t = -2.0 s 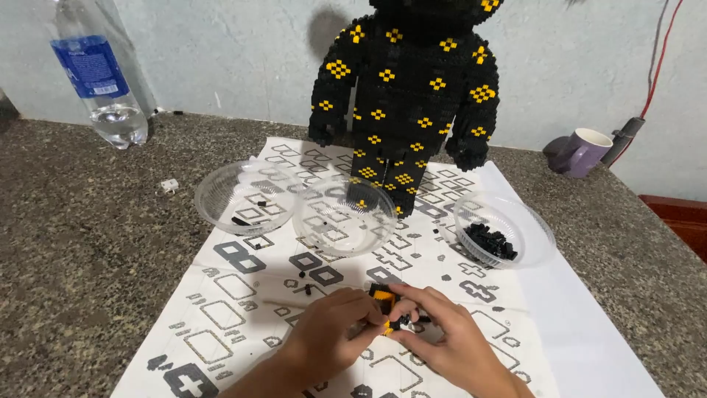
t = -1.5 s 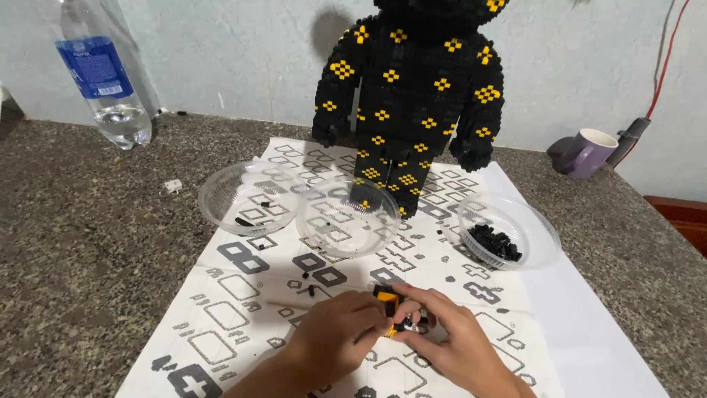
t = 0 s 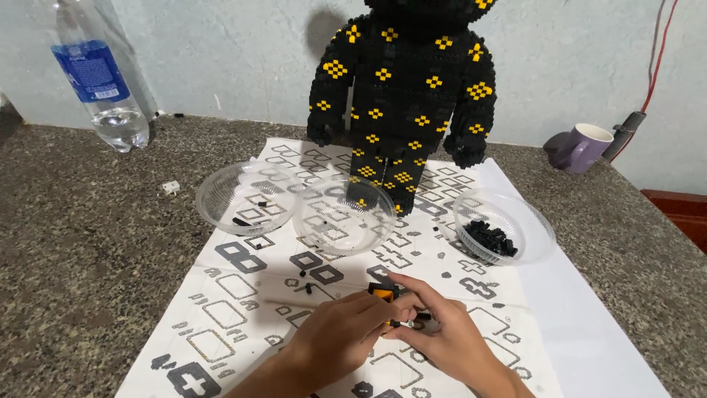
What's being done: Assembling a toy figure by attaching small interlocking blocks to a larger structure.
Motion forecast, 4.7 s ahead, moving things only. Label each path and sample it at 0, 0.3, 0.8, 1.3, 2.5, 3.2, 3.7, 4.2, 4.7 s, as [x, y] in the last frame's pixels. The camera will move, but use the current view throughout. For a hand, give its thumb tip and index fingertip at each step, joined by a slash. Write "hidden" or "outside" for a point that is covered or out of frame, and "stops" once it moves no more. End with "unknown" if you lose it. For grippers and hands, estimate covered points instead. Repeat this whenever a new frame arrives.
small white mallet: [300, 305] [300, 305] [300, 305] [344, 293] [362, 308] [360, 316] [326, 278] [337, 287] hidden
left hand: [379, 325]/[399, 317] [386, 324]/[395, 315] [371, 323]/[385, 304] [341, 293]/[342, 305] [365, 309]/[381, 301] [363, 315]/[376, 321] [327, 279]/[336, 267] [330, 290]/[339, 281] [367, 313]/[377, 302]
right hand: [386, 333]/[387, 275] [386, 334]/[390, 274] [385, 334]/[386, 275] [385, 333]/[383, 277] [384, 332]/[382, 276] [386, 332]/[384, 274] [430, 298]/[412, 276] [408, 313]/[400, 279] [404, 306]/[404, 268]

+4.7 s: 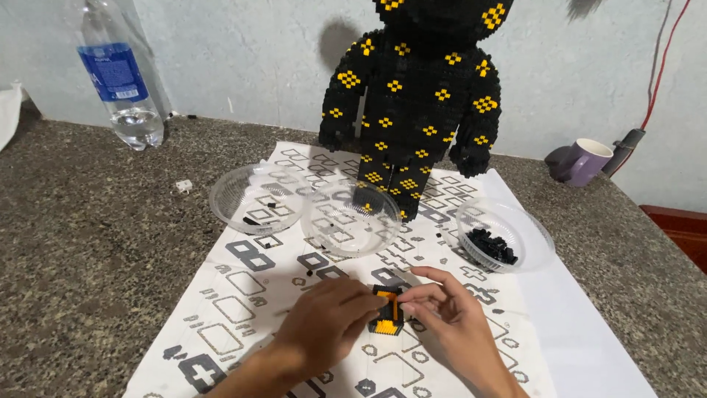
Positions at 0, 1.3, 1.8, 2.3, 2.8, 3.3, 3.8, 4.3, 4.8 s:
small white mallet: hidden [313, 306] [313, 306] [313, 306] [313, 306] [313, 306] [313, 306] [313, 306] [329, 294]
left hand: [372, 312]/[382, 302] [381, 317]/[386, 312] [387, 326]/[383, 322] [386, 329]/[384, 325] [385, 327]/[383, 327] [382, 325]/[383, 326] [383, 328]/[386, 325] [376, 329]/[382, 330] [371, 306]/[373, 296]
right hand: [408, 307]/[408, 271] [392, 341]/[386, 316] [389, 336]/[391, 311] [391, 337]/[390, 308] [389, 338]/[391, 316] [390, 338]/[389, 317] [389, 338]/[390, 319] [389, 339]/[388, 318] [390, 335]/[384, 315]

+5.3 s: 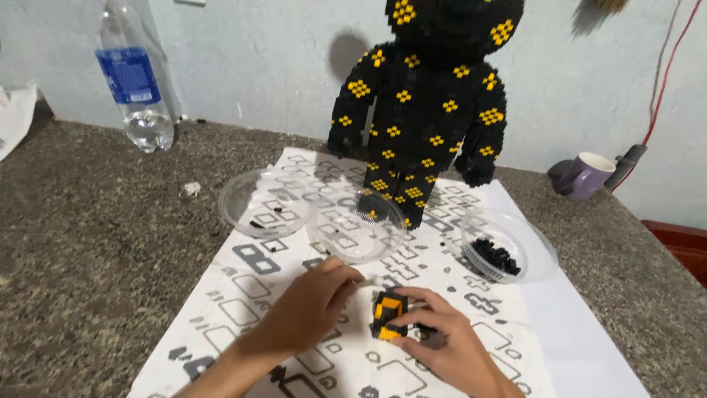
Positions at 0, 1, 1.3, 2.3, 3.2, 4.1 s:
small black and yellow block assembly: [389, 316] [389, 315] [388, 317] [388, 313] [389, 314] [399, 333]
small white mallet: [353, 284] [382, 312] [376, 311] hidden hidden hidden
long black brick: [426, 325] [426, 325] [426, 325] [426, 325] [425, 310] [415, 304]
left hand: [357, 283]/[363, 286] [377, 311]/[388, 306] [375, 316]/[386, 313] [340, 291]/[351, 280] [371, 320]/[376, 316] [381, 301]/[386, 291]
right hand: [394, 338]/[384, 327] [393, 337]/[388, 310] [392, 339]/[389, 300] [417, 352]/[420, 280] [430, 316]/[420, 289] [426, 317]/[421, 285]

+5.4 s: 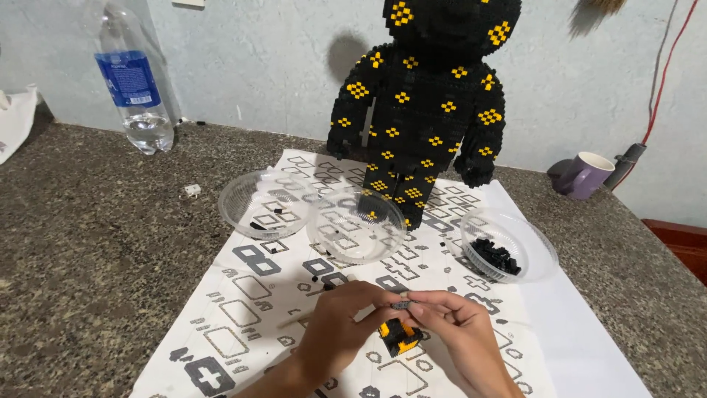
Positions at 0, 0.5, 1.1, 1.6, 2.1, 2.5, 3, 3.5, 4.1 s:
long black brick: [401, 304] [399, 306] [374, 296] [391, 307] [400, 307] [401, 307] [398, 307] stops
left hand: [392, 307]/[398, 301] [396, 310]/[403, 298] [379, 300]/[386, 288] [388, 307]/[393, 305] [389, 307]/[389, 309] [392, 311]/[401, 301] [380, 287]/[382, 280] [388, 312]/[388, 308] [385, 312]/[390, 307]
right hand: [415, 310]/[406, 297] [414, 312]/[405, 300] [399, 320]/[390, 293] [403, 317]/[392, 297] [403, 315]/[393, 303] [412, 314]/[400, 305] [419, 312]/[404, 302] [439, 303]/[427, 289] [410, 315]/[393, 302]

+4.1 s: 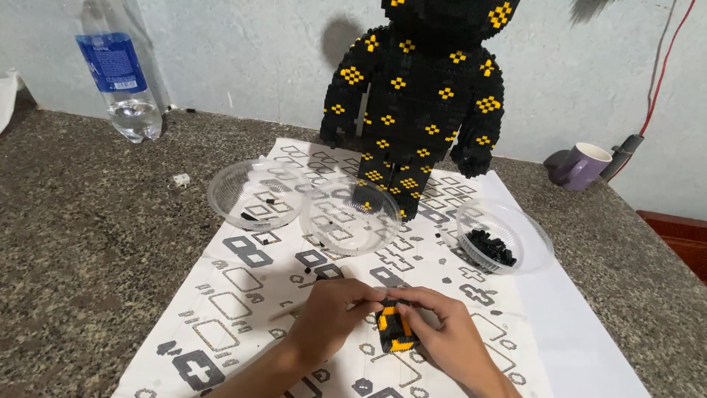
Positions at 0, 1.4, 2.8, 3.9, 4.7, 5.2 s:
small white mallet: [296, 308] [333, 269] [342, 286] [307, 310] stops
short black brick: hidden hidden [431, 296] [398, 313] [411, 319] [367, 281]
left hand: [379, 304]/[384, 299] [343, 270]/[331, 293] [338, 290]/[348, 282] [397, 316]/[398, 307] [400, 320]/[408, 313] [370, 286]/[381, 276]
right hand: [404, 307]/[387, 294] [401, 310]/[387, 283] [454, 282]/[443, 268] [408, 311]/[399, 287] [414, 319]/[403, 296] [413, 300]/[399, 285]

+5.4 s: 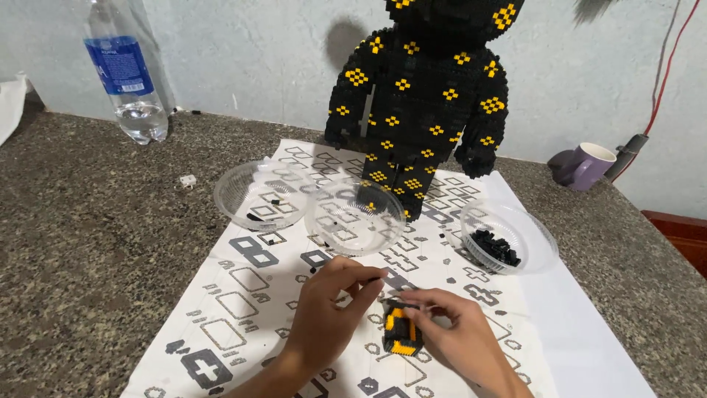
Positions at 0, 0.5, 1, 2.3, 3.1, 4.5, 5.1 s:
small black and yellow block assembly: [401, 328] [374, 335] [390, 318] [396, 308] [396, 310] [384, 318] [382, 313]
left hand: [378, 284]/[384, 275] [380, 288]/[382, 284] [381, 305]/[394, 298] [382, 324]/[386, 333] [383, 324]/[384, 335] [381, 311]/[383, 302] [360, 293]/[359, 274]
right hand: [408, 309]/[397, 297] [393, 331]/[396, 286] [381, 340]/[385, 293] [389, 335]/[387, 296] [388, 335]/[387, 297] [388, 340]/[384, 299] [397, 333]/[387, 300]

